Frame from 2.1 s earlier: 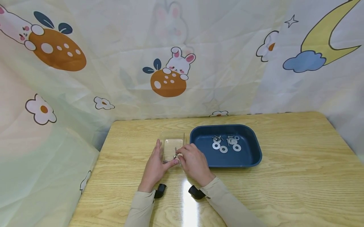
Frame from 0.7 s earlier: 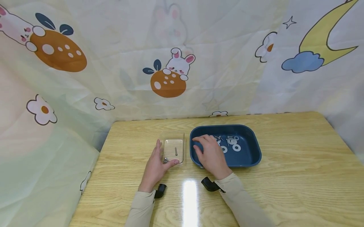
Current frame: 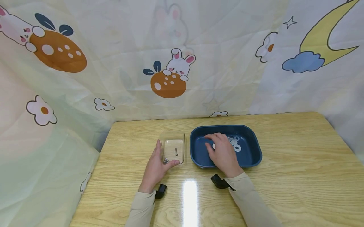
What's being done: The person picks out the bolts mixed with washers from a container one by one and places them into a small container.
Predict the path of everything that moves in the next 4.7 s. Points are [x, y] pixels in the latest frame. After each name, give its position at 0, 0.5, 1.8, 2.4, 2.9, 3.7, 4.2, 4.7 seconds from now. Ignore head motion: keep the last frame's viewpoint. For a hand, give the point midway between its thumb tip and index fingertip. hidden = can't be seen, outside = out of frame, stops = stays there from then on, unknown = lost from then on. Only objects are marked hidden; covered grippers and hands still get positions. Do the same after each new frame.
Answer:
right hand: [206, 141] [213, 140] [226, 143] [228, 143] [228, 145] [230, 146] [228, 144] [227, 140]

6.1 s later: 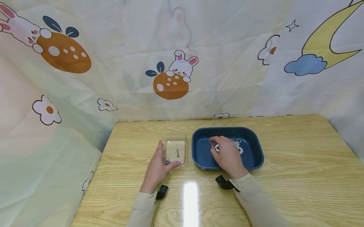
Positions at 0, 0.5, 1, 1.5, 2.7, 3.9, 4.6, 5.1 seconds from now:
silver bolt: [212, 143] [202, 146] [193, 148] [185, 150] [178, 154] [170, 160] stops
right hand: [212, 145] [203, 147] [194, 149] [186, 151] [179, 155] [185, 151] [194, 145] [200, 143]

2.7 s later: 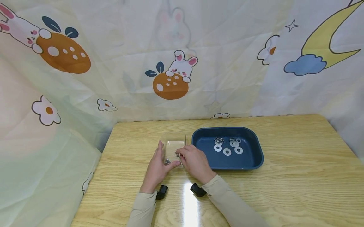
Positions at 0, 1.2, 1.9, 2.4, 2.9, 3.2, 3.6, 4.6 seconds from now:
silver bolt: [177, 154] [170, 160] stops
right hand: [179, 156] [185, 151] [194, 145] [200, 143] [205, 141] [208, 141] [211, 142] [216, 145]

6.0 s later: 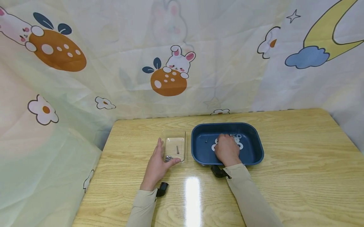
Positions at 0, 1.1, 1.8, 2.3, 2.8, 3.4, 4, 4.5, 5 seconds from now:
small bunch of silver bolts: [217, 140] [215, 140] [210, 139] [204, 138] [198, 139] [189, 144] [182, 149] [181, 152] [182, 153]
right hand: [220, 143] [217, 139] [211, 137] [204, 138] [197, 139] [189, 145] [182, 151] [181, 154] [181, 154]

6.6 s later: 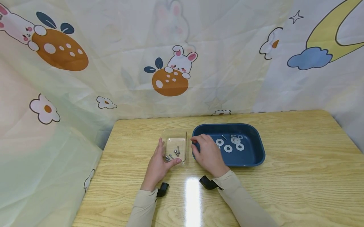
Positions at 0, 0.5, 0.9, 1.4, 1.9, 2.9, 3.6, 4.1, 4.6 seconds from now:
right hand: [192, 143] [196, 141] [199, 141] [205, 140] [207, 141] [209, 145] [214, 144] [211, 147] [208, 148]

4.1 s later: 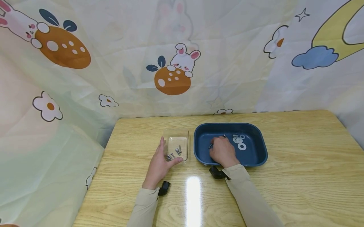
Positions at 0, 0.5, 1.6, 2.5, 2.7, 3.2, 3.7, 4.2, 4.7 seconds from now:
silver bolt: [210, 146] [209, 146] [209, 143] [204, 139] [202, 139] [194, 143] [187, 148] [182, 151] [181, 154]
right hand: [213, 146] [209, 148] [210, 143] [205, 140] [203, 141] [196, 144] [188, 150] [182, 154] [181, 156]

